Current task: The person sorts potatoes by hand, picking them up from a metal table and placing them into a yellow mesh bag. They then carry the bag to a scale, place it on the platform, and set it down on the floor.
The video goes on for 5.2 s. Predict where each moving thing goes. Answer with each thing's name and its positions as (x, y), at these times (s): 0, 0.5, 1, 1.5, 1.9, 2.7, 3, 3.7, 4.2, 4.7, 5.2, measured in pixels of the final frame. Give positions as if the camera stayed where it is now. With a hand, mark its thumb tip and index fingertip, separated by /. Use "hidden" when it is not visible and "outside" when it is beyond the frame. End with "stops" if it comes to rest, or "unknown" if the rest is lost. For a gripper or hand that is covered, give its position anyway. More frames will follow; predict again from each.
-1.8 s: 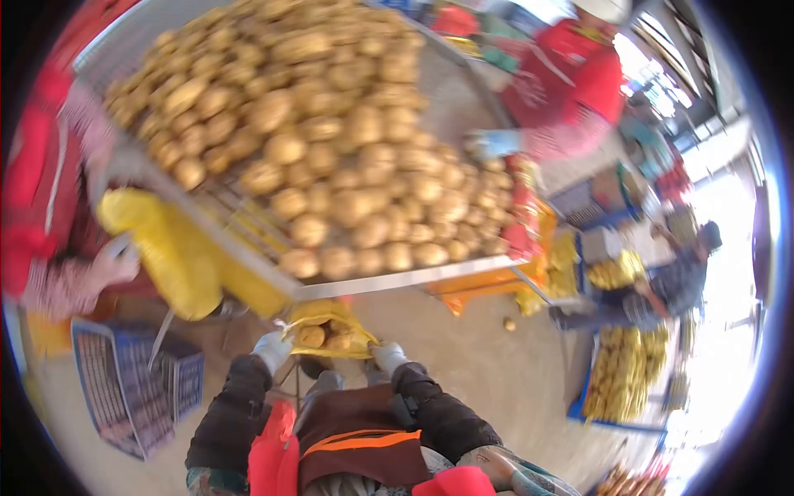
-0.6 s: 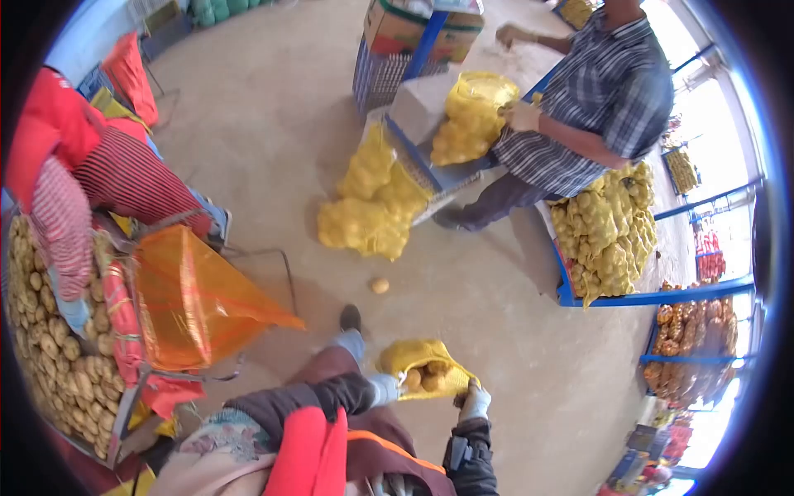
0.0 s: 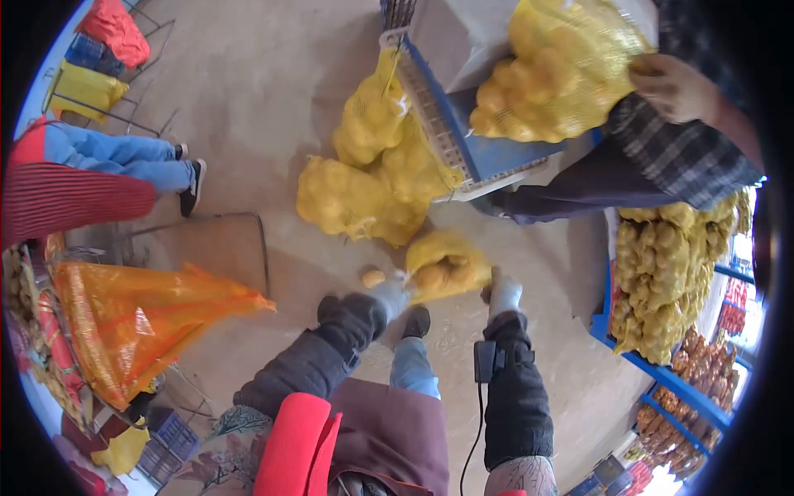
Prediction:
yellow mesh bag of potatoes: (447, 267) (428, 237) (428, 237) (428, 237) (428, 237) hidden hidden hidden hidden hidden hidden
smooth oval potato: (372, 278) (359, 286) (336, 301) outside outside (113, 480) hidden (99, 468) (139, 455) hidden hidden
oval potato: hidden hidden hidden hidden hidden hidden (39, 374) (86, 459) hidden hidden hidden
round potato: hidden hidden hidden hidden hidden hidden hidden (51, 380) (108, 462) hidden hidden
left hand: (412, 287)/(405, 280) (378, 281)/(377, 269) (320, 284)/(344, 279) outside outside (101, 480)/(100, 470) unknown
right hand: (491, 264)/(487, 273) (474, 287)/(468, 290) (409, 335)/(407, 337) (239, 463)/(243, 451) (193, 488)/(195, 475) (62, 407)/(45, 391) (41, 381)/(36, 365) (55, 390)/(45, 369) (107, 465)/(108, 457) (59, 391)/(52, 380) unknown

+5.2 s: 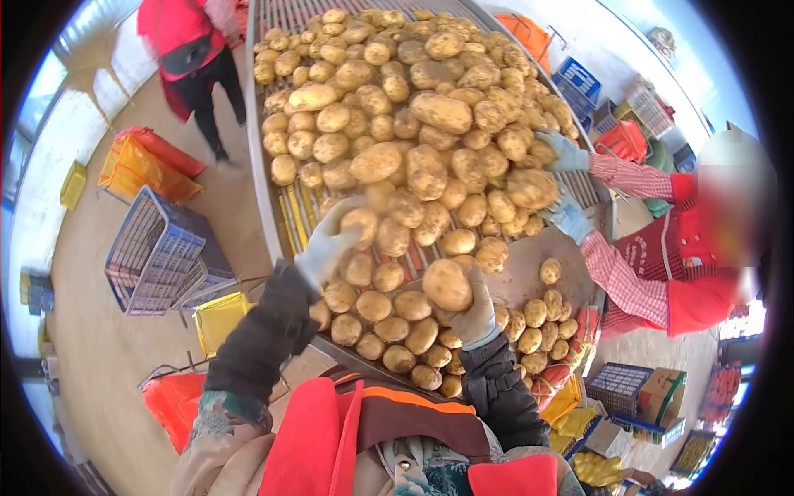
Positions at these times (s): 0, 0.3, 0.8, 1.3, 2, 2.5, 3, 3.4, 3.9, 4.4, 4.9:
smooth oval potato: (448, 285) (248, 306) hidden hidden hidden hidden hidden hidden hidden hidden hidden
round potato: hidden (338, 296) (338, 296) (304, 278) hidden hidden hidden hidden hidden hidden hidden
oval potato: hidden hidden hidden hidden (345, 311) (220, 327) hidden hidden hidden hidden hidden
oval potato with a dark spot: hidden hidden hidden hidden hidden hidden hidden (364, 296) (381, 306) (139, 257) hidden
left hand: (360, 230)/(367, 210) (227, 310)/(258, 296) (242, 308)/(225, 288) (287, 261)/(306, 257) (214, 329)/(212, 314) (202, 330)/(201, 327) (319, 323)/(325, 298) (373, 322)/(371, 279) (389, 329)/(388, 289) (155, 270)/(163, 260) (371, 316)/(364, 286)
right hand: (475, 271)/(449, 262) (271, 348)/(253, 319) (361, 313)/(359, 291) (354, 276)/(350, 263) (307, 291)/(313, 280) (254, 305)/(256, 285) (348, 282)/(338, 262) (388, 295)/(376, 280) (394, 302)/(393, 294) (447, 294)/(446, 292) (426, 327)/(435, 312)

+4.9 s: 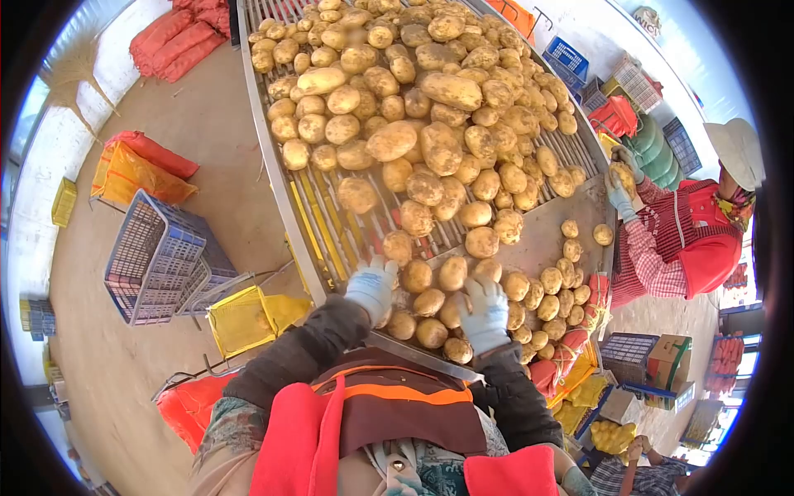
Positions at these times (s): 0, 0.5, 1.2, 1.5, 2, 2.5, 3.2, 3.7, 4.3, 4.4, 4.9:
round potato: hidden hidden hidden (406, 283) (393, 290) (243, 350) hidden hidden hidden hidden hidden
oval potato: hidden hidden hidden hidden (425, 305) (270, 356) hidden hidden hidden hidden hidden
tan potato: (481, 242) (481, 242) (481, 242) (481, 242) (476, 237) (258, 320) hidden hidden hidden hidden hidden
dirt-speckled potato: hidden hidden hidden hidden (422, 215) (421, 221) (419, 231) (437, 269) (237, 313) hidden hidden
dirt-speckled potato: hidden hidden hidden hidden hidden hidden (452, 198) (452, 198) (436, 217) (433, 229) (424, 282)
left hand: (400, 294)/(390, 265) (354, 273)/(380, 262) (318, 295)/(309, 267) (370, 281)/(373, 265) (379, 261)/(422, 268) (218, 337)/(254, 320) (400, 245)/(427, 244) (417, 246)/(440, 247) (220, 300)/(224, 293) (239, 297)/(225, 286) (430, 306)/(422, 255)
right hand: (456, 300)/(463, 285) (414, 271)/(414, 250) (361, 324)/(362, 309) (401, 309)/(402, 273) (470, 243)/(485, 223) (374, 244)/(397, 218) (417, 259)/(425, 234) (437, 253)/(431, 245) (428, 231)/(435, 202) (429, 243)/(432, 217) (440, 268)/(439, 256)

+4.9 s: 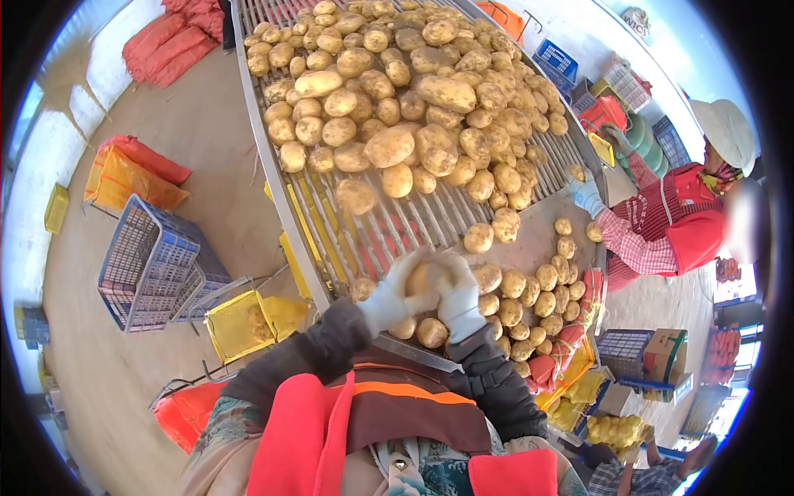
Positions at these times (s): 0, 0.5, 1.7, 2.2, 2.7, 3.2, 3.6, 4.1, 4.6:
dirt-speckled potato: (426, 279) (225, 307) hidden hidden hidden hidden hidden hidden hidden
muddy oval potato: (398, 284) (396, 284) (487, 285) (470, 286) (281, 320) (280, 363) hidden hidden hidden
muddy round potato: (363, 290) (363, 290) (363, 290) (363, 290) (363, 290) (283, 326) hidden hidden hidden
tan potato: hidden hidden hidden hidden hidden (430, 295) (430, 295) (442, 263) (252, 318)
oval potato: hidden hidden hidden hidden (482, 280) (482, 280) (482, 280) (483, 253) hidden
left hand: (432, 302)/(422, 253) (232, 295)/(229, 288) (492, 253)/(508, 266) (475, 259)/(490, 263) (265, 290)/(283, 292) (260, 327)/(285, 323) (327, 321)/(310, 284) (449, 275)/(445, 241) (240, 303)/(241, 298)
right hand: (441, 264)/(439, 254) (401, 303)/(391, 269) (528, 258)/(506, 255) (494, 263)/(478, 256) (362, 305)/(350, 283) (309, 301)/(314, 291) (463, 325)/(471, 293) (475, 266)/(476, 249) (460, 237)/(473, 209)

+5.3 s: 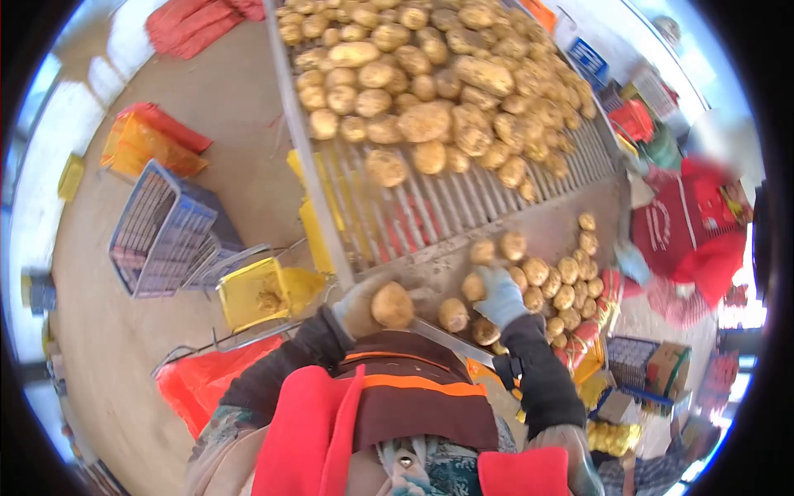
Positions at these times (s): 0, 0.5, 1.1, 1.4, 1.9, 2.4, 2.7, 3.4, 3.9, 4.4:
oval potato: (392, 305) (255, 314) hidden hidden hidden hidden hidden hidden hidden hidden
round potato: hidden hidden (470, 293) (484, 297) (438, 276) (261, 297) (270, 292) hidden hidden hidden
oval potato: hidden hidden hidden hidden (447, 242) (266, 274) (278, 275) hidden hidden hidden
large muddy potato: (473, 130) (473, 130) (473, 130) (473, 130) (473, 121) (497, 249) (448, 238) (363, 244) (256, 293) hidden
muddy potato: hidden hidden hidden hidden hidden hidden hidden hidden (435, 101) (450, 202)
left hand: (386, 265)/(413, 274) (240, 287)/(256, 286) (461, 265)/(468, 278) (483, 280)/(486, 276) (420, 245)/(436, 249) (244, 270)/(260, 271) (358, 240)/(351, 214) (354, 225)/(362, 207) (237, 285)/(229, 282) (422, 174)/(460, 178)
right hand: (475, 304)/(469, 275) (448, 317)/(454, 294) (500, 303)/(513, 281) (509, 287)/(514, 269) (457, 143)/(464, 110) (530, 235)/(494, 231) (449, 257)/(466, 203) (441, 93)/(436, 78) (427, 119)/(435, 79) (447, 244)/(470, 179)

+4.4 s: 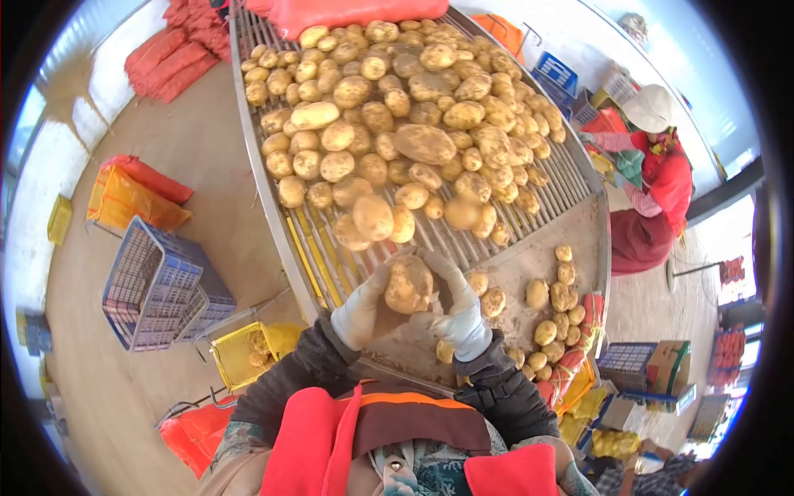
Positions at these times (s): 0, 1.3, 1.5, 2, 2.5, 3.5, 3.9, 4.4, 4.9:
large long potato: (424, 144) (424, 144) (424, 144) (424, 144) (416, 142) (395, 346) (343, 348) (349, 355) (260, 361)
large pinkish potato: (372, 217) (372, 217) (372, 217) (375, 212) (404, 279) hidden hidden hidden (425, 339)
left hand: (378, 263)/(419, 254) (291, 330)/(279, 301) (409, 374)/(424, 339) (404, 261)/(401, 216) (410, 318)/(418, 292) (373, 316)/(416, 314) (294, 342)/(335, 332) (303, 357)/(319, 336) (245, 371)/(232, 352)
right hand: (407, 326)/(427, 258) (456, 339)/(478, 313) (456, 379)/(478, 352) (490, 300)/(498, 279) (412, 161)/(423, 127) (373, 331)/(369, 303) (357, 272)/(345, 297) (336, 313)/(328, 321) (359, 351)/(358, 360)

